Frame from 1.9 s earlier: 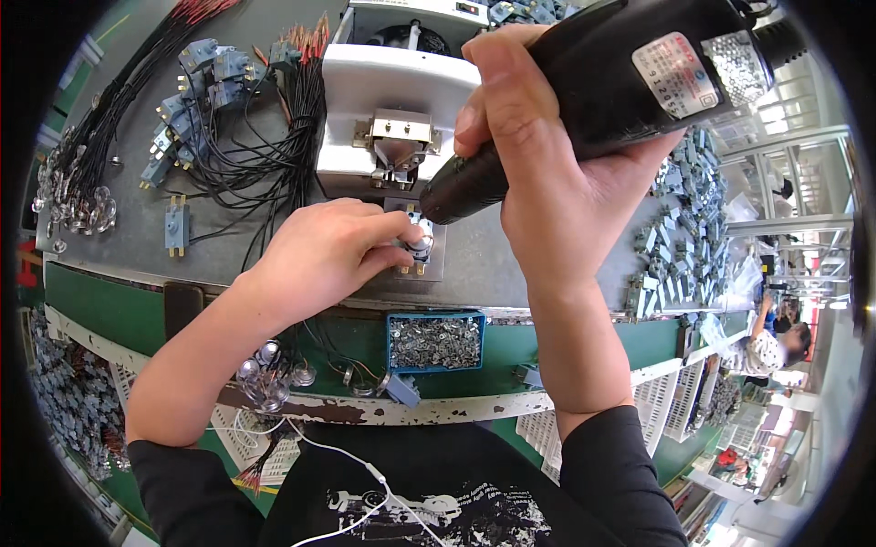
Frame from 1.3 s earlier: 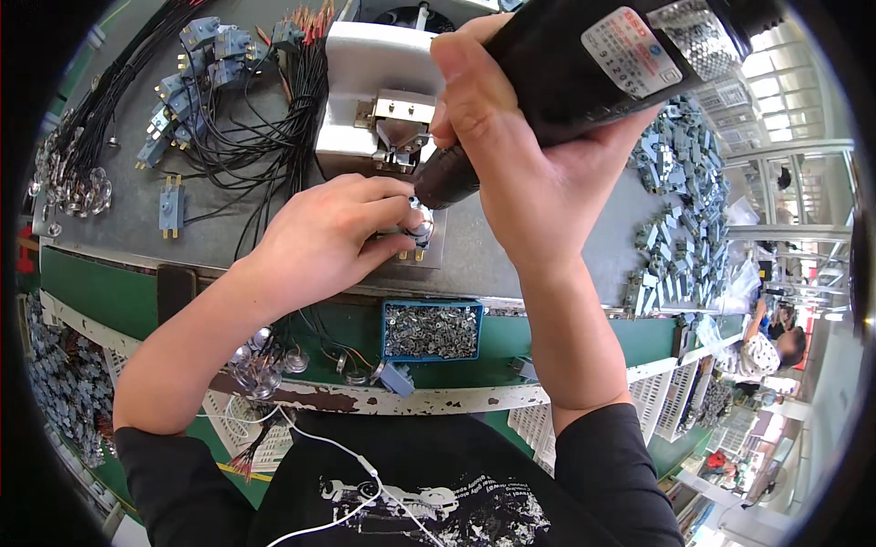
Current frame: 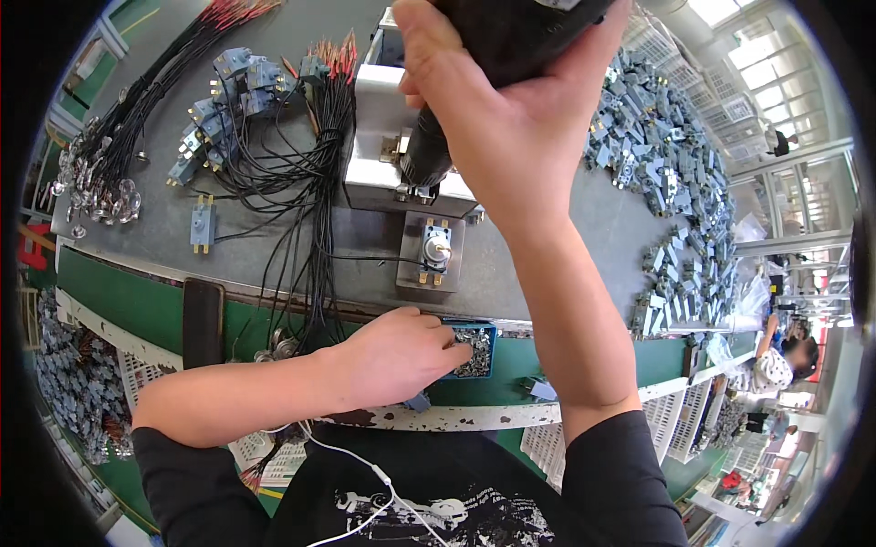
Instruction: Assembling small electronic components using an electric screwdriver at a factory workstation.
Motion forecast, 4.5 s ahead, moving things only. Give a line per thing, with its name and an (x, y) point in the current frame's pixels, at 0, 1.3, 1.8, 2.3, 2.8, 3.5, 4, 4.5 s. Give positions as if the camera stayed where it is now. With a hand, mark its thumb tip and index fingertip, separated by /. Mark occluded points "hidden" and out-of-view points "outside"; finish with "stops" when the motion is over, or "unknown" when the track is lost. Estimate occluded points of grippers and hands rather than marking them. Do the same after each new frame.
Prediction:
black electric screwdriver: (486, 41) (632, 193) (631, 191) (652, 222) (660, 239) (642, 222) (611, 217) (598, 202)
left hand: (430, 368)/(438, 360) (432, 274)/(430, 243) (431, 274)/(433, 241) (442, 278)/(433, 262) (440, 279)/(430, 258) (429, 280)/(433, 236) stops
right hand: (388, 38)/outside (543, 169)/(579, 113) (544, 155)/(547, 138) (626, 151)/(654, 90) (646, 160)/(704, 101) (575, 177)/(644, 101) (499, 185)/(555, 103) (476, 203)/(485, 172)

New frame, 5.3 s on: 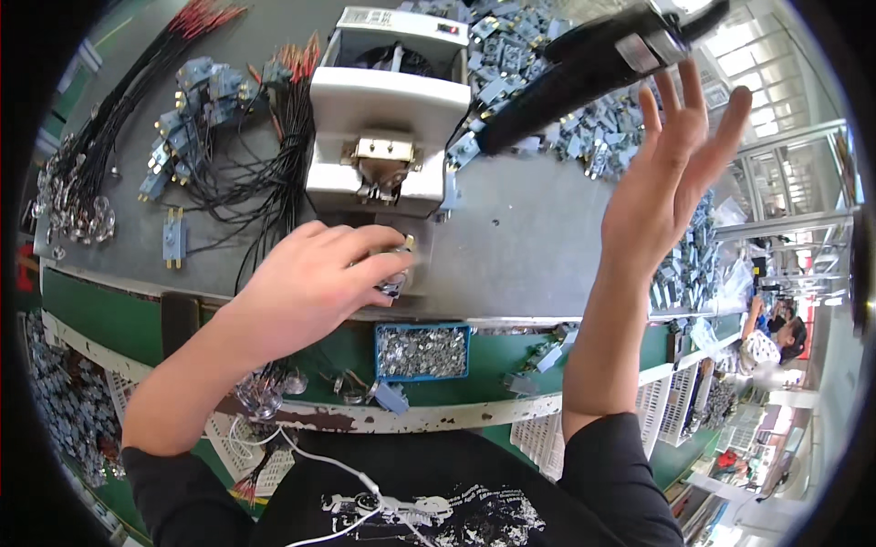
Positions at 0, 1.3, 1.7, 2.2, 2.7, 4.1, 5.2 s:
round metal disc with black wire: hidden hidden hidden hidden (435, 393) (472, 312) (409, 257)
left hand: (368, 280)/(391, 243) (294, 353)/(304, 346) (285, 356)/(287, 343) (284, 378)/(269, 367) (288, 378)/(286, 363) (387, 309)/(419, 305) (383, 265)/(400, 240)
right hand: (649, 107)/(679, 67) (423, 265)/(396, 236) (426, 286)/(404, 265) (302, 325)/(320, 310) (342, 313)/(348, 323) (442, 339)/(438, 282) (577, 229)/(591, 177)

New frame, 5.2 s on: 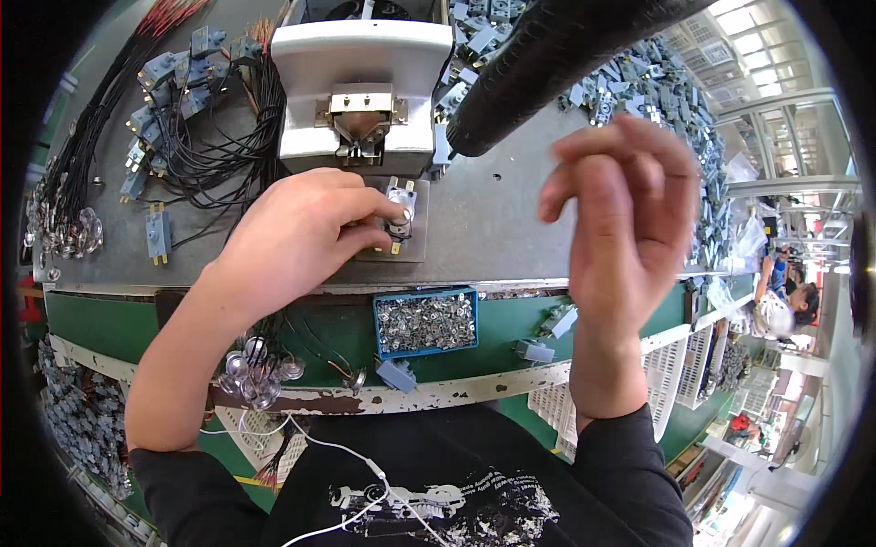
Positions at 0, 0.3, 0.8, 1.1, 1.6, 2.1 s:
black electric screwdriver: (561, 48) (561, 48) (610, 50) (632, 69) outside outside
left hand: (372, 235)/(387, 206) (373, 242)/(381, 222) (370, 239)/(380, 219) (368, 239)/(377, 218) (382, 246)/(384, 224) (389, 249)/(393, 225)
right hand: (584, 171)/(595, 110) (654, 25)/(755, 49) (515, 21)/outside (532, 29)/outside outside outside

